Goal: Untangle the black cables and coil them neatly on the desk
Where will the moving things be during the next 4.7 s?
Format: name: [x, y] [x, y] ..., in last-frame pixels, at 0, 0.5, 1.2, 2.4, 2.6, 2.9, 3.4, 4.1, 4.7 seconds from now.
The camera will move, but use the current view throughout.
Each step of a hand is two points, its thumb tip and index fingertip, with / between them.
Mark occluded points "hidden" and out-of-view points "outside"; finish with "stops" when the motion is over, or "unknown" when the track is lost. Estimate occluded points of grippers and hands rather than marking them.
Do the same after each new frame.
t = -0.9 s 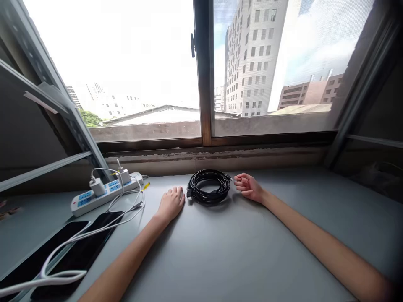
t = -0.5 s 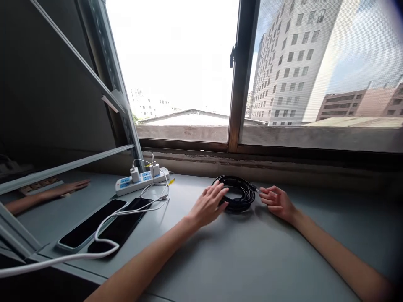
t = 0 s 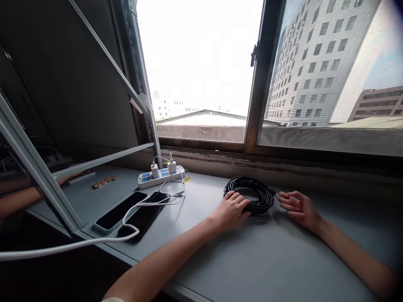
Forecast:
bundle of black cables: [250, 195] [249, 195] [214, 187] [200, 183] stops
left hand: [251, 214]/[251, 205] [254, 218]/[245, 205] [230, 198]/[219, 196] [216, 187]/[214, 187] stops

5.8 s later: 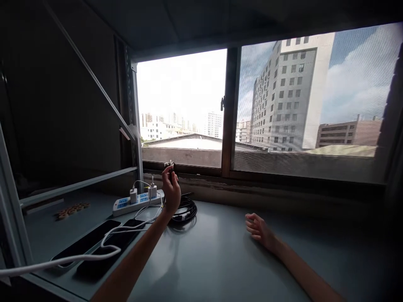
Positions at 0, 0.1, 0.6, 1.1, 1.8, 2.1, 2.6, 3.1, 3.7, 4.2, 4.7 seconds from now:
black HDMI cable: [171, 174] [170, 169] [189, 165] [188, 162] [198, 163] [219, 163] [236, 170] [250, 179] [240, 185] [225, 183] [217, 184]
left hand: [173, 173]/[173, 168] [180, 163]/[183, 159] [208, 149]/[212, 149] [190, 144]/[193, 141] [185, 143]/[187, 144] [212, 152]/[216, 149] unknown
right hand: [247, 216]/[251, 220] [247, 217]/[251, 220] [244, 218]/[249, 222] [223, 209]/[225, 216] [224, 164]/[225, 161] [230, 162]/[233, 156] [244, 149]/[236, 156] [239, 167]/[239, 169] [226, 166]/[230, 170] [217, 170]/[223, 177] [216, 165]/[211, 172]

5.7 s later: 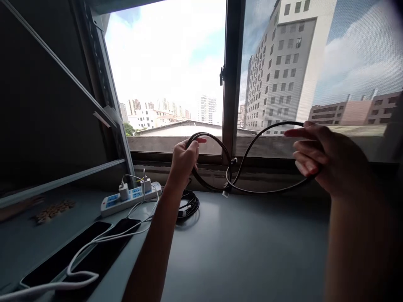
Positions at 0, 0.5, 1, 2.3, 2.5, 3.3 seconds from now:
black HDMI cable: [242, 161] [226, 164] [224, 164] [231, 137] [234, 129] [259, 170]
left hand: [201, 144]/[207, 142] [185, 139]/[193, 136] [172, 131]/[185, 141] [190, 141]/[195, 177] [182, 140]/[194, 178] [255, 166]/[244, 190]

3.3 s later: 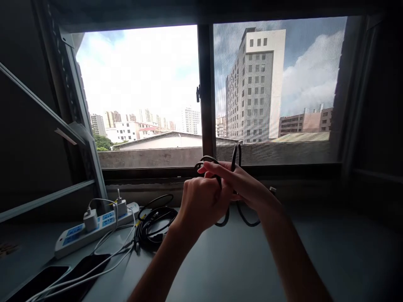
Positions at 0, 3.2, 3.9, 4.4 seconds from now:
black HDMI cable: [230, 185] [228, 155] [207, 154] [215, 170]
left hand: [226, 182]/[219, 206] [210, 181]/[209, 194] [178, 153]/[184, 150] [191, 156]/[194, 161]
right hand: [202, 164]/[205, 180] [243, 157]/[242, 151] [214, 161]/[219, 160] [228, 155]/[222, 162]

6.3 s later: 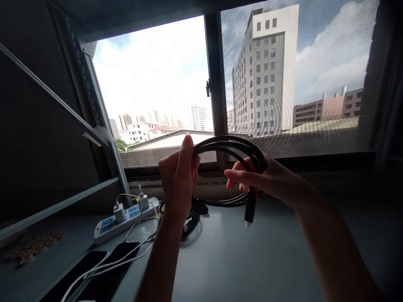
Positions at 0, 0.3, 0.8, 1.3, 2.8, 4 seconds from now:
black HDMI cable: [227, 170] [220, 177] [228, 179] [231, 176] [234, 185] [237, 218]
left hand: [191, 136]/[191, 178] [197, 145]/[192, 172] [208, 149]/[197, 173] [211, 148]/[202, 169] [221, 178]/[220, 181] [219, 187]/[219, 190]
right hand: [224, 174]/[230, 189] [219, 167]/[232, 188] [221, 162]/[223, 144] [230, 149]/[222, 143] [237, 169]/[231, 161] [233, 184]/[232, 184]

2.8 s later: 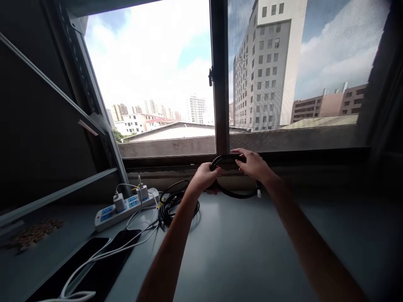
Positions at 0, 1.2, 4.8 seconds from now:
black HDMI cable: [235, 176] [235, 208] [235, 208]
left hand: [221, 170]/[221, 172] [219, 178]/[219, 181] [165, 134]/[168, 145]
right hand: [237, 161]/[231, 153] [232, 176]/[231, 176] [217, 196]/[244, 215]

